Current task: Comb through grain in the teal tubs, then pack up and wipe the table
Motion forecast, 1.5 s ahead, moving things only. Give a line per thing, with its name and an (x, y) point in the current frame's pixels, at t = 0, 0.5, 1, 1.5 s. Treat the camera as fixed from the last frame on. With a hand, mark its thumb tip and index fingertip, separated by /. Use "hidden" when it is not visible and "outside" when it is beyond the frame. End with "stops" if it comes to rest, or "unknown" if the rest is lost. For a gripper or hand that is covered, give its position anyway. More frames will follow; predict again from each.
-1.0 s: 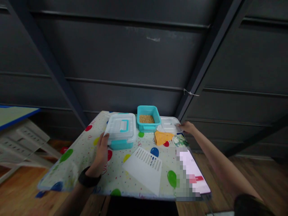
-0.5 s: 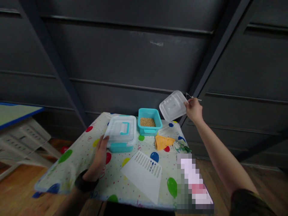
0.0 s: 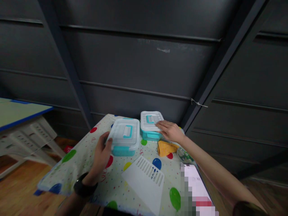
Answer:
left hand: (112, 137)/(111, 134) (151, 128)/(152, 121) (156, 131)/(152, 122) (150, 144)/(156, 124)
right hand: (158, 132)/(154, 127) (158, 124)/(158, 125) (148, 115)/(154, 116) (151, 114)/(153, 114)

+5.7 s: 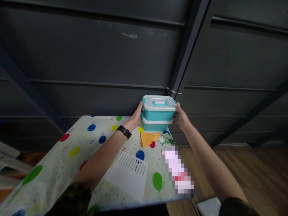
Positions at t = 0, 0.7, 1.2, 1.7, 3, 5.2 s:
orange cloth: (149, 139) (146, 138) (158, 174) (173, 134) hidden (46, 213)
white slotted plastic comb panel: (127, 175) (132, 174) (129, 169) (154, 128) stops
right hand: (177, 105)/(173, 110) (152, 137)/(149, 138) (142, 161)/(144, 160) (163, 124)/(165, 126) unknown

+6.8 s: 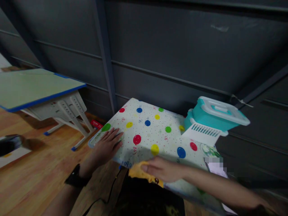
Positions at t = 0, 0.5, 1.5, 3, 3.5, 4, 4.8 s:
teal tub with closed handled lid: (219, 115) (219, 115) (219, 115) (219, 115) (219, 115) (219, 115) (228, 111)
teal tub of grain: (202, 125) (202, 125) (202, 125) (202, 125) (202, 125) (202, 125) (207, 127)
orange cloth: (145, 172) (135, 126) (177, 165) (160, 145) (130, 122) (137, 106) (171, 119)
left hand: (120, 142)/(122, 134) (114, 146)/(116, 135) (109, 147)/(111, 137) (159, 160)/(163, 151) (129, 118)/(128, 118) (141, 110)/(141, 106) (175, 127)/(175, 121)
right hand: (140, 171)/(140, 182) (131, 133)/(127, 129) (179, 186)/(166, 175) (220, 129)/(222, 131) (220, 129)/(220, 129) (222, 128)/(221, 129) (228, 125)/(232, 127)

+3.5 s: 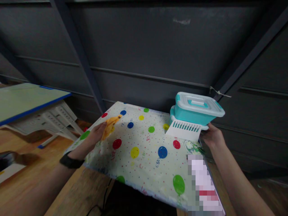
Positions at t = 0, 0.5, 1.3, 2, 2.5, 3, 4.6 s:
teal tub with closed handled lid: (198, 109) (198, 109) (206, 104) (219, 101) (219, 97) (177, 100) (192, 108)
teal tub of grain: (188, 122) (188, 122) (192, 123) (202, 122) (200, 121) (170, 120) (183, 125)
translucent white tub lid: (189, 122) (189, 122) (193, 120) (204, 119) (202, 118) (171, 117) (184, 123)
orange cloth: (111, 126) (121, 109) (155, 118) (172, 121) (156, 122) (137, 124) (103, 126)
left hand: (106, 122)/(110, 122) (124, 113)/(126, 109) (160, 126)/(160, 120) (181, 131)/(180, 130) unknown
right hand: (204, 123)/(204, 123) (206, 121)/(205, 122) (211, 118)/(215, 119) (226, 117)/(232, 119) (225, 113)/(230, 114) (189, 112)/(192, 113) (185, 167)/(167, 152)

